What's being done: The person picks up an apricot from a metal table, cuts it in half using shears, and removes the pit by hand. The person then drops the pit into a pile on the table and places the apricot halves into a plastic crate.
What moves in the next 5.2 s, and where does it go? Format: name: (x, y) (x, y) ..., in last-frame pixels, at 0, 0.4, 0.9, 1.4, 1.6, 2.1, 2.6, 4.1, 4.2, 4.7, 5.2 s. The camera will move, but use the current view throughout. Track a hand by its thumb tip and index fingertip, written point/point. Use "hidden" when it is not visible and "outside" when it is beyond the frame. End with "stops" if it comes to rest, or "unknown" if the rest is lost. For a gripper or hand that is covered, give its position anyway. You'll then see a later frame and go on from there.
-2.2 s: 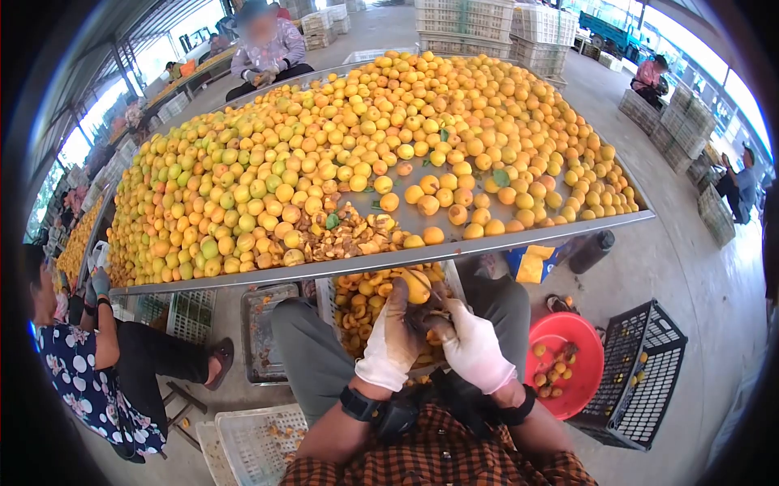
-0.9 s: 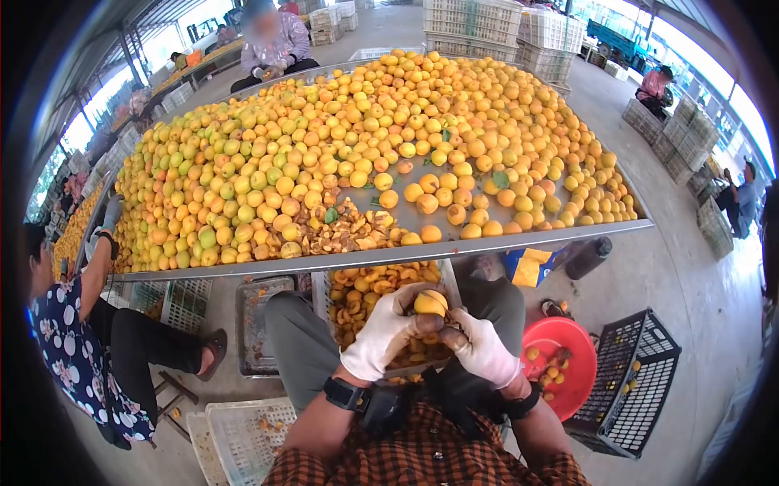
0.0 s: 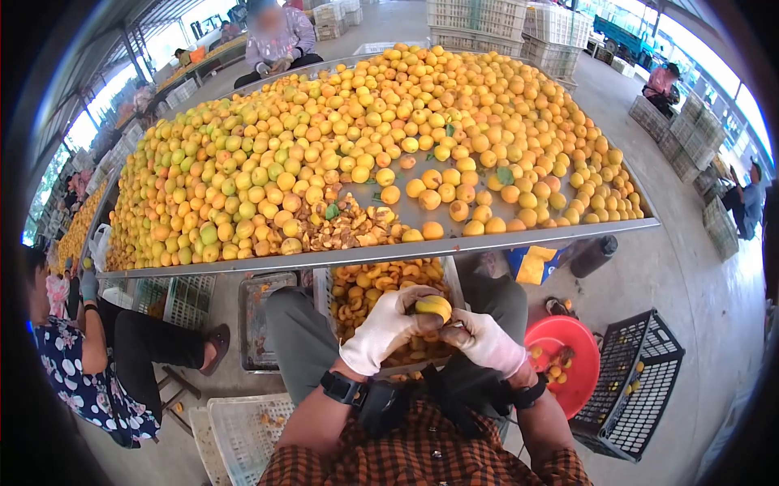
curved metal cutting tool with red handle: (453, 323) (448, 325) (514, 282) (478, 262) (461, 267) (484, 245) (460, 246) (485, 255) (481, 256) (453, 253) (428, 272)
yellow apricot: (432, 307) (432, 304) (426, 312) (431, 314) (431, 313) (425, 306) (399, 286) (423, 321) (421, 324) (399, 297) (388, 297)
left hand: (437, 318)/(440, 292) (433, 317)/(435, 296) (417, 298)/(435, 293) (414, 289)/(443, 290) (413, 294)/(436, 294) (420, 288)/(429, 288) (381, 270)/(401, 270) (411, 288)/(431, 293) (409, 291)/(429, 296) (400, 281)/(407, 281) (371, 286)/(368, 270)
right hand: (442, 331)/(442, 324) (436, 330)/(435, 323) (511, 274)/(488, 281) (469, 259)/(463, 250) (464, 251)/(448, 251) (461, 234)/(450, 238) (435, 234)/(434, 234) (464, 239)/(455, 249) (461, 241)/(452, 251) (428, 256)/(425, 257) (403, 279)/(405, 277)

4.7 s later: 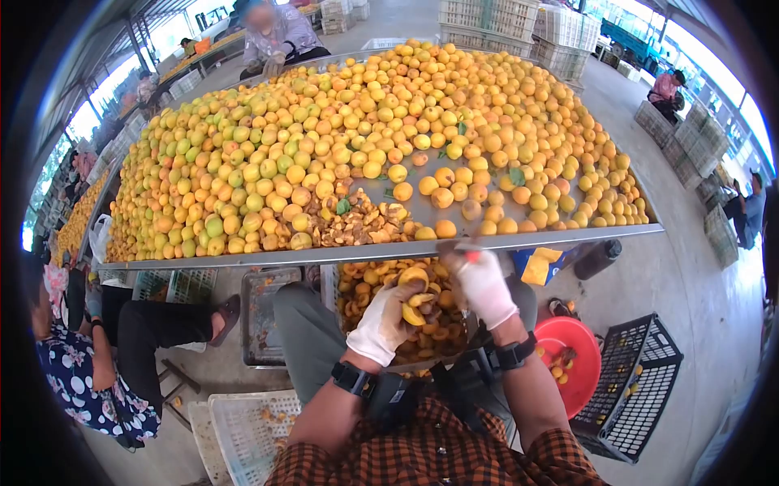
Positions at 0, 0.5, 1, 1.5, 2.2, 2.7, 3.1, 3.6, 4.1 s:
curved metal cutting tool with red handle: (471, 253) (444, 271) (444, 285) (475, 287) (468, 275) (455, 294) (445, 295) (448, 306) (456, 317)
orange-yellow apricot: (403, 192) (403, 192) (403, 192) (407, 186) (446, 261) (431, 271) (433, 279) (437, 288) (442, 301)
left hand: (415, 280)/(422, 280) (385, 284)/(381, 267) (355, 231)/(353, 220) (413, 189)/(400, 181) (443, 267)/(446, 245) (407, 267)/(435, 259) (414, 271)/(445, 270) (437, 289)/(444, 280) (445, 310)/(452, 292)
right hand: (447, 255)/(442, 256) (419, 278)/(420, 275) (413, 298)/(417, 303) (452, 290)/(449, 291) (438, 283)/(456, 243) (456, 306)/(460, 281) (443, 314)/(450, 298) (447, 317)/(454, 306) (450, 323)/(449, 320)

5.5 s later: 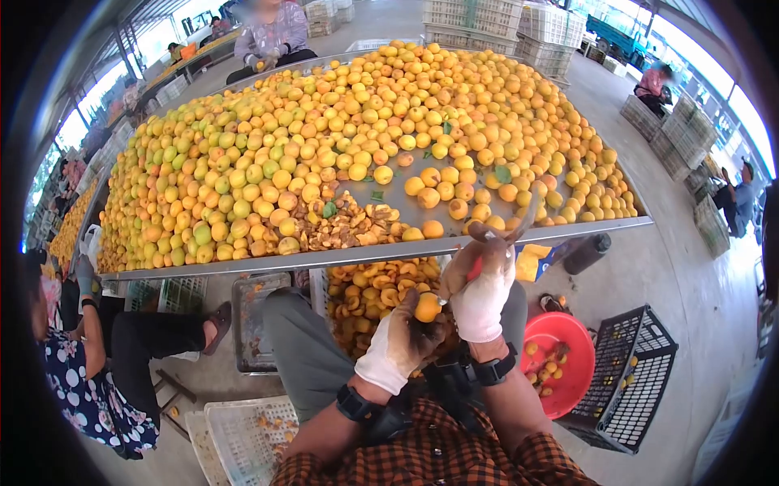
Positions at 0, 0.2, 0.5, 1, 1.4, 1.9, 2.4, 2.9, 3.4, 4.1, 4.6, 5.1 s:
curved metal cutting tool with red handle: (497, 247) (499, 243) (496, 244) (508, 250) (503, 255) (464, 249) (471, 252) (475, 258) (503, 260) (506, 258) (457, 271) (446, 284)
orange-yellow apricot: (427, 307) (427, 302) (435, 312) (442, 313) (434, 302) (391, 275) (419, 293) (421, 309) (426, 304) (417, 296) (426, 276) (414, 291)
left hand: (408, 290)/(431, 294) (404, 287)/(430, 291) (414, 297)/(441, 302) (438, 299)/(451, 291) (429, 289)/(439, 278) (380, 261)/(398, 260) (406, 281)/(418, 285) (405, 293)/(417, 296) (414, 289)/(424, 298) (403, 285)/(416, 288) (409, 285)/(413, 284) (372, 245)/(362, 229)
right hand: (498, 240)/(473, 231) (502, 235)/(480, 227) (495, 236)/(474, 229) (495, 236)/(468, 230) (480, 240)/(471, 239) (434, 242)/(427, 243) (446, 231)/(444, 226) (447, 244)/(444, 244) (474, 242)/(466, 243) (487, 238)/(475, 236) (431, 273)/(435, 266) (421, 286)/(424, 284)

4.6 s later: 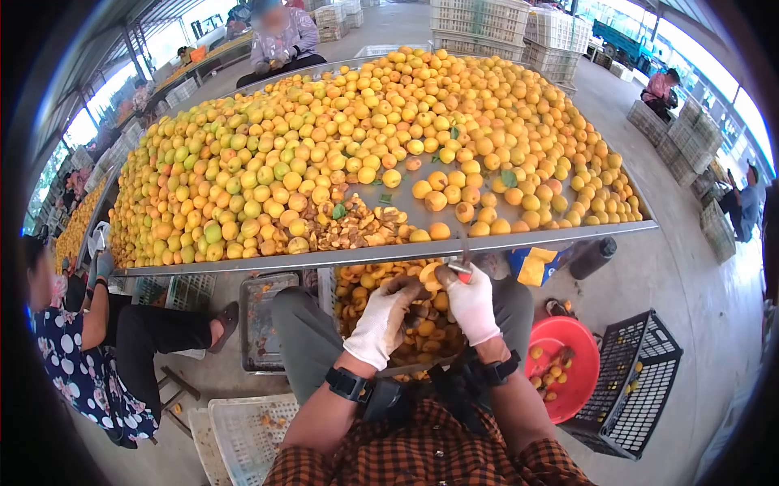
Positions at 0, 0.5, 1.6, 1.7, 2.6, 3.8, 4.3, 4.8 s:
curved metal cutting tool with red handle: (463, 271) (452, 284) (462, 277) (462, 277) (443, 289) (447, 304) (452, 309) (459, 314)
orange-yellow apricot: (432, 276) (420, 290) hidden hidden hidden hidden hidden hidden
orange apricot: (439, 231) (439, 231) (435, 265) (435, 267) (426, 275) (434, 283) (444, 289) (438, 308)
left hand: (415, 284)/(420, 283) (379, 244)/(370, 229) (421, 255)/(438, 254) (423, 261)/(439, 258) (406, 267)/(436, 266) (435, 287)/(446, 279) (449, 298)/(457, 287) (440, 313)/(442, 295)
right hand: (437, 273)/(441, 266) (427, 286)/(430, 284) (435, 283)/(446, 250) (431, 288)/(443, 253) (444, 309)/(448, 291) (446, 312)/(447, 304) (452, 315)/(448, 318) (463, 329)/(465, 322)

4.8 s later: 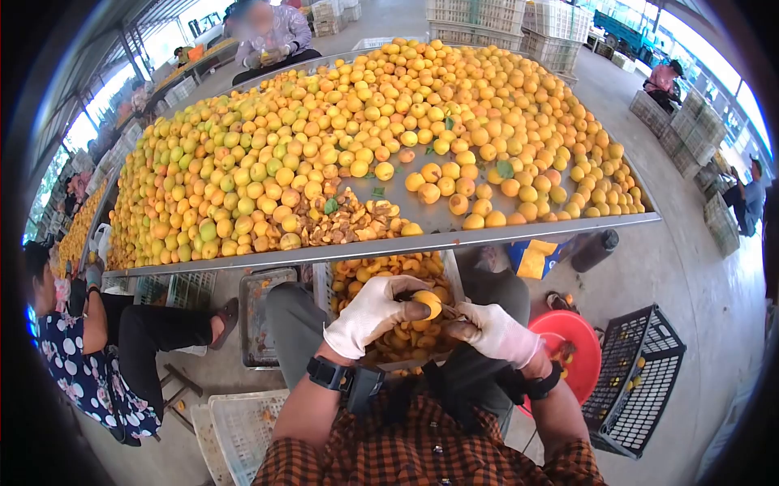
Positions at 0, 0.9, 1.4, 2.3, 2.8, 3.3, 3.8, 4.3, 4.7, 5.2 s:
curved metal cutting tool with red handle: (448, 311) (462, 254) (488, 242) (460, 246) (481, 255) (502, 257) (428, 288) (445, 255) (466, 244) (476, 278)
orange apricot: (426, 305) (429, 304) (425, 299) (396, 283) (417, 299) (411, 294) (407, 286) (412, 257) (434, 238) hidden
left hand: (426, 310)/(430, 291) (411, 287)/(437, 286) (422, 281)/(428, 271) (384, 267)/(397, 271) (400, 281)/(417, 286) (398, 283)/(413, 288) (414, 301)/(422, 273) (400, 273)/(405, 267) (405, 267)/(408, 261) (403, 227)/(415, 218)
right hand: (452, 327)/(455, 319) (461, 243)/(451, 237) (467, 227)/(453, 229) (438, 228)/(438, 226) (457, 233)/(449, 234) (485, 236)/(472, 238) (415, 291)/(413, 268) (414, 258)/(413, 255) (436, 243)/(437, 241) (452, 280)/(452, 273)

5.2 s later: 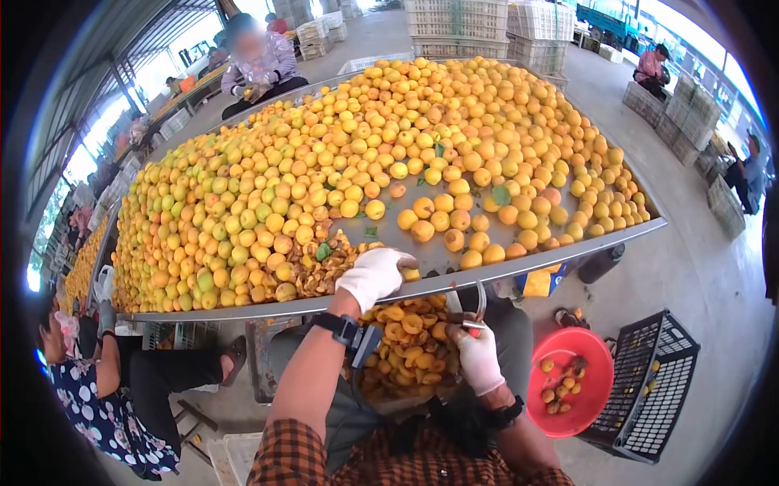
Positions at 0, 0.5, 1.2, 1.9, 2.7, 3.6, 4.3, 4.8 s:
curved metal cutting tool with red handle: (475, 322) (487, 311) (463, 337) (441, 347) (441, 356) (453, 356) (515, 330) (465, 305)
yellow apricot: (409, 273) (416, 257) (419, 315) (416, 334) (424, 342) (439, 348) (431, 357) (426, 354)
left hand: (397, 273)/(409, 261) (409, 271)/(409, 245) (400, 320)/(425, 304) (391, 337)/(423, 320) (399, 343)/(430, 320) (426, 356)/(446, 336) (417, 348)/(439, 342) (409, 335)/(434, 342)
right hand: (450, 326)/(450, 318) (460, 317)/(460, 304) (427, 346)/(446, 297) (434, 364)/(441, 342) (434, 371)/(437, 358) (448, 370)/(443, 362) (516, 319)/(496, 320) (449, 314)/(446, 287)

